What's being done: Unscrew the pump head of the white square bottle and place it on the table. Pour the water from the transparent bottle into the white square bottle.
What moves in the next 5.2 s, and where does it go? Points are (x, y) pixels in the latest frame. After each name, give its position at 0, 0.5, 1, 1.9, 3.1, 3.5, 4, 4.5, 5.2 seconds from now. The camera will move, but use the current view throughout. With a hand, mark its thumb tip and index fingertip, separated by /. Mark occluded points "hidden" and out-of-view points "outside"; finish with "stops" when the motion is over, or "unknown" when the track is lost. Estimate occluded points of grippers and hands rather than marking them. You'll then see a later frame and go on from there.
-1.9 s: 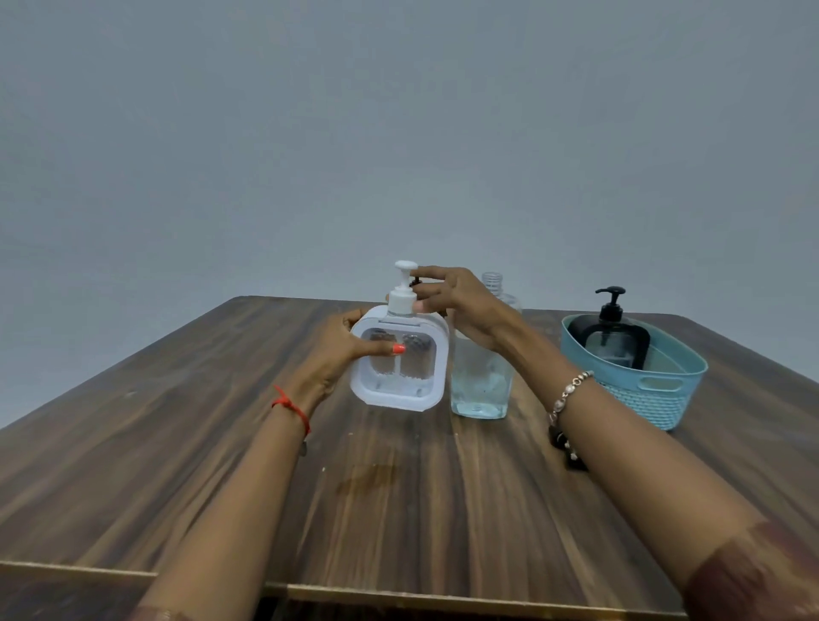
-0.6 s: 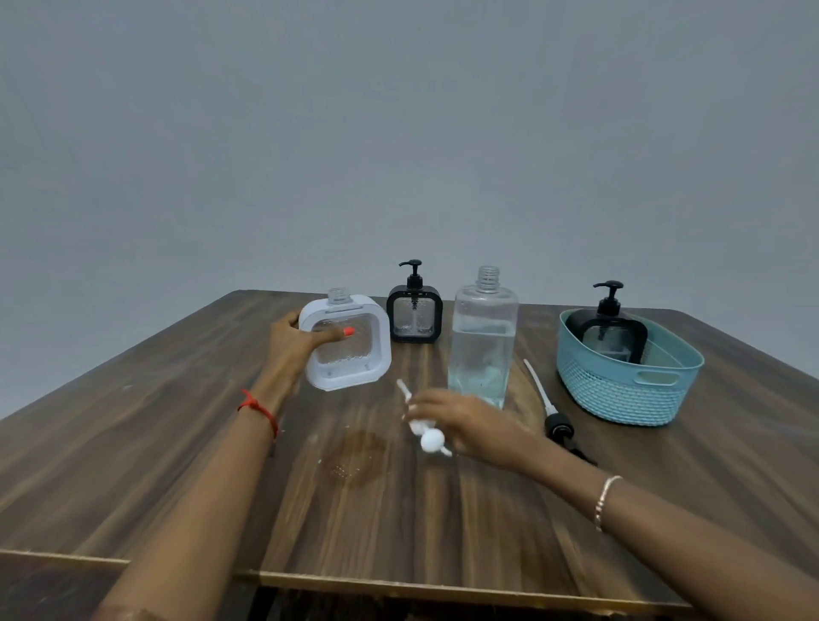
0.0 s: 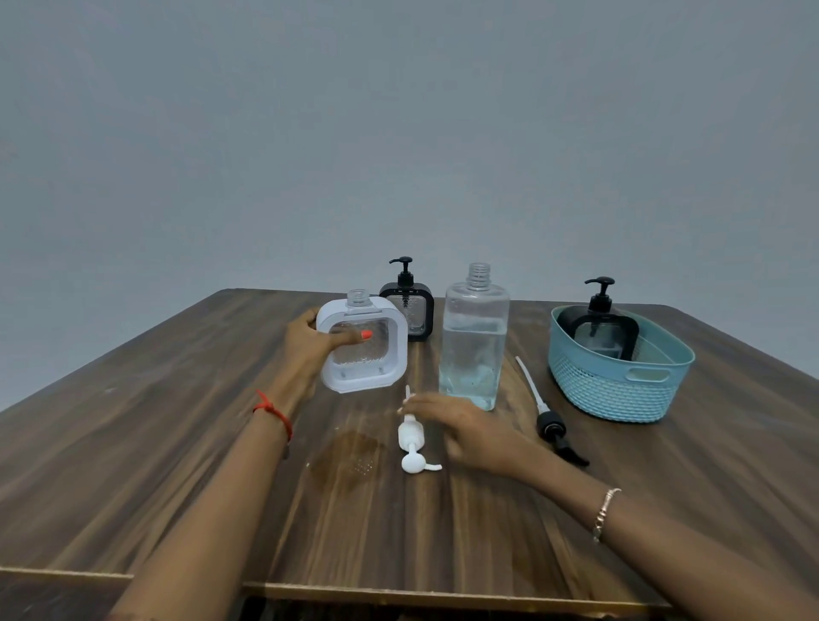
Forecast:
white square bottle: (362, 344) (392, 337) (404, 338) (427, 335) (438, 344) (439, 347) (440, 349) stops
tall transparent bottle: (473, 342) (474, 340) (489, 320) (532, 280) (547, 285) stops
left hand: (369, 336)/(348, 314) (397, 326)/(376, 304) (413, 331)/(388, 303) (439, 330)/(409, 294) (451, 341)/(421, 305) (452, 343)/(420, 307) (452, 346)/(423, 310) (455, 347)/(425, 315) (454, 347)/(423, 316)
right hand: (441, 430)/(401, 405) (453, 320)/(476, 291) (462, 314)/(489, 289) (501, 296)/(497, 247) (526, 309)/(507, 259) (526, 309)/(507, 259) (523, 311)/(506, 263) stops

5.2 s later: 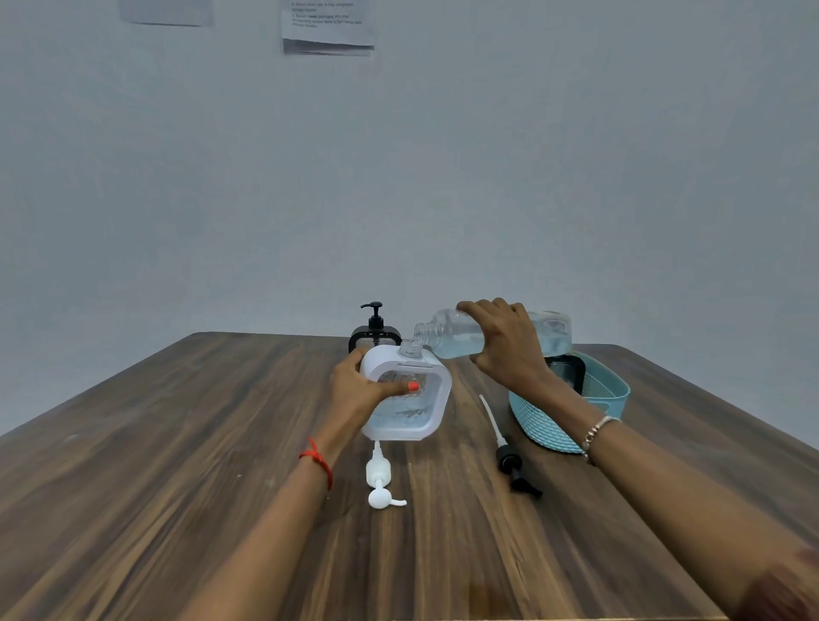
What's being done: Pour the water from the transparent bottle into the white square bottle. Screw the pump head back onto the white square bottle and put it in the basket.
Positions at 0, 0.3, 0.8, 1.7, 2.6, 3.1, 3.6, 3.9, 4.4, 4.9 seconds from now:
white square bottle: (406, 393) (406, 395) (404, 397) (403, 400) (378, 396) (368, 379) (362, 380) (375, 383) (391, 388) (398, 390)
white pump head: (379, 475) (379, 475) (379, 475) (379, 475) (379, 475) (379, 475) (372, 466) (407, 286) (416, 266) (398, 327)
tall transparent bottle: (495, 333) (494, 334) (492, 335) (486, 338) (444, 387) (451, 392) stops
left hand: (416, 385)/(388, 358) (415, 386)/(387, 359) (414, 387)/(386, 360) (412, 389)/(384, 364) (384, 387)/(360, 363) (373, 370)/(351, 346) (369, 372)/(347, 346) (380, 375)/(358, 348) (397, 377)/(374, 350) (405, 378)/(383, 351)
right hand: (480, 353)/(462, 313) (479, 354)/(462, 313) (478, 354)/(460, 313) (472, 357)/(456, 312) (434, 380)/(445, 355) (431, 428)/(411, 419) (377, 470)/(363, 458) (401, 295)/(398, 277) (411, 266)/(410, 273) (397, 316)/(413, 340)

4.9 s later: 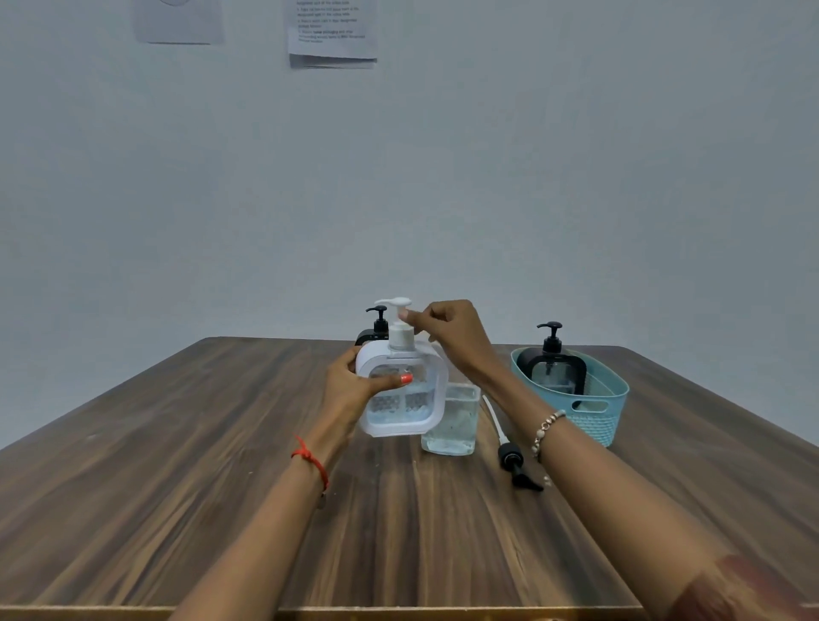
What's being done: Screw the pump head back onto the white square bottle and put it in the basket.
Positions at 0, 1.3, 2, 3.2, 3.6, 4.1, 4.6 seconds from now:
white square bottle: (402, 388) (411, 390) (408, 391) (423, 404) (476, 376) (581, 344) (579, 341)
white pump head: (401, 328) (415, 324) (411, 328) (425, 334) (480, 307) (586, 284) (583, 294)
left hand: (409, 377)/(387, 351) (420, 378)/(398, 348) (417, 379)/(393, 348) (433, 390)/(403, 363) (487, 363)/(457, 334) (564, 325)/(554, 306) (566, 324)/(559, 321)
right hand: (400, 317)/(416, 340) (391, 334)/(423, 335) (401, 348)/(401, 341) (401, 346)/(429, 363) (505, 355)/(491, 321) (609, 327)/(599, 292) (602, 329)/(595, 304)

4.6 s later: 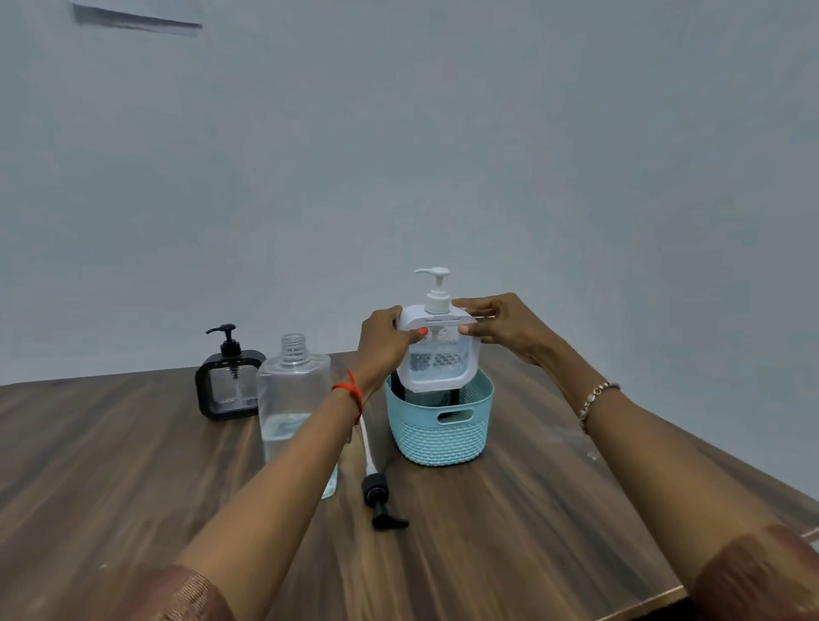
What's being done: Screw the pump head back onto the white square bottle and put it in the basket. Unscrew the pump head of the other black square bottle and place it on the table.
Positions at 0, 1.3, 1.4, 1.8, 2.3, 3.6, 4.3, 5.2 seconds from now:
white square bottle: (438, 348) (435, 391) stops
white pump head: (438, 296) (437, 354) stops
black square bottle: (232, 385) (232, 385) (232, 385) (232, 385) (232, 385) (232, 385) (228, 383) (197, 394)
black pump head: (229, 344) (229, 344) (229, 344) (229, 344) (229, 344) (229, 344) (227, 344) (199, 340)
left hand: (424, 330)/(419, 327) (428, 388)/(412, 383) (428, 389)/(413, 385) (422, 390)/(403, 393) (424, 390)/(410, 378) (163, 382)/(151, 373) (218, 388)/(182, 381) (191, 387)/(167, 369)
right hand: (460, 332)/(454, 305) (455, 385)/(452, 365) (455, 385)/(454, 368) (457, 379)/(455, 369) (454, 386)/(456, 369) (186, 387)/(193, 383) (229, 388)/(277, 363) (203, 391)/(238, 363)

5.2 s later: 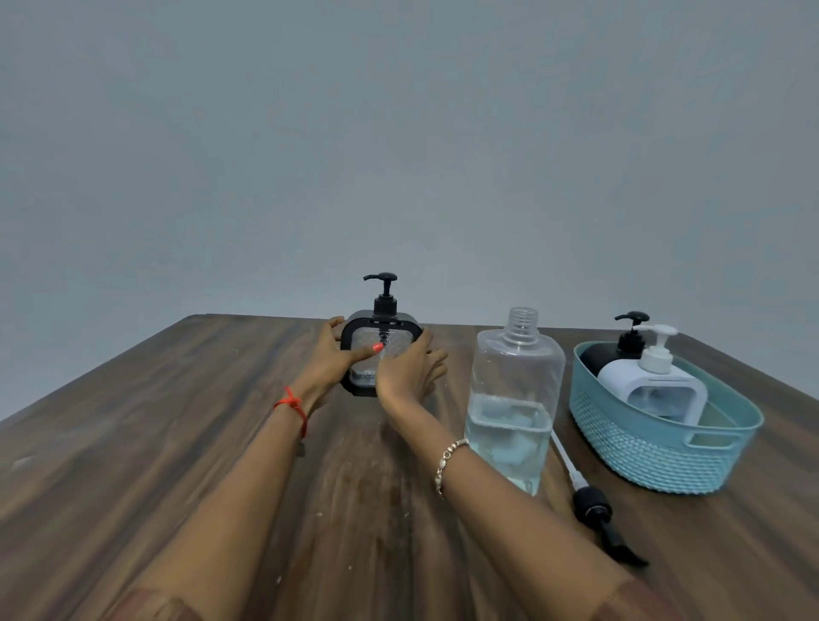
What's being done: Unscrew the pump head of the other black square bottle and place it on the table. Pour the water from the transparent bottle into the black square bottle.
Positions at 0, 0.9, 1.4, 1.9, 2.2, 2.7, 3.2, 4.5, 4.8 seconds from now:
tall transparent bottle: (513, 402) (513, 402) (513, 402) (513, 402) (513, 402) (513, 402) (513, 402) (549, 334) (579, 318)
black square bottle: (383, 355) (407, 438) (392, 472) (390, 440) (398, 442) (343, 417) (367, 400) (434, 393) (438, 391)
black pump head: (385, 300) (417, 356) (381, 366) (396, 358) (408, 351) (442, 390) (436, 513) stops
left hand: (380, 348)/(353, 325) (403, 438)/(392, 390) (367, 483)/(384, 411) (377, 441)/(370, 390) (394, 453)/(372, 390) (338, 408)/(313, 375) (361, 393)/(334, 368) (436, 392)/(412, 346) (442, 387)/(415, 349)
right hand: (392, 353)/(423, 329) (395, 371)/(428, 386) (396, 383)/(358, 364) (398, 366)/(400, 323) (406, 366)/(404, 347) (443, 398)/(425, 378) (457, 510)/(417, 493) (503, 340)/(542, 265) (525, 337)/(538, 263)

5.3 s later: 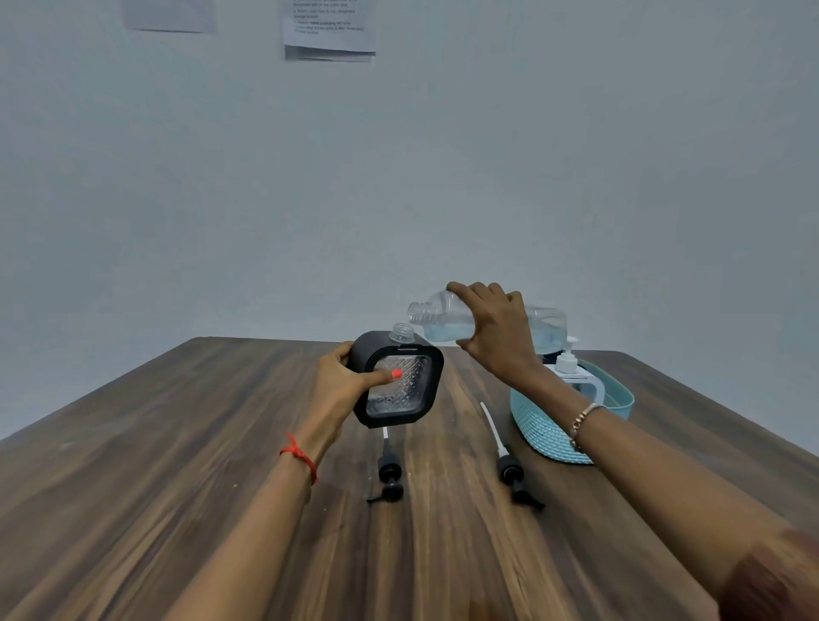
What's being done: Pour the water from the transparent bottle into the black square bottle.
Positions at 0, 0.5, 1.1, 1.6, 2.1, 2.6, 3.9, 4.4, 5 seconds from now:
black square bottle: (397, 379) (392, 379) (392, 385) (397, 390) (399, 393) (396, 395) (403, 401) stops
left hand: (400, 377)/(378, 349) (397, 378)/(375, 349) (398, 385)/(376, 355) (403, 388)/(382, 358) (405, 390)/(382, 364) (402, 392)/(380, 365) (408, 398)/(387, 370) stops
right hand: (466, 345)/(453, 290) (466, 345)/(447, 294) (472, 343)/(449, 297) (478, 348)/(453, 302) (481, 348)/(453, 303) (479, 348)/(450, 303) stops

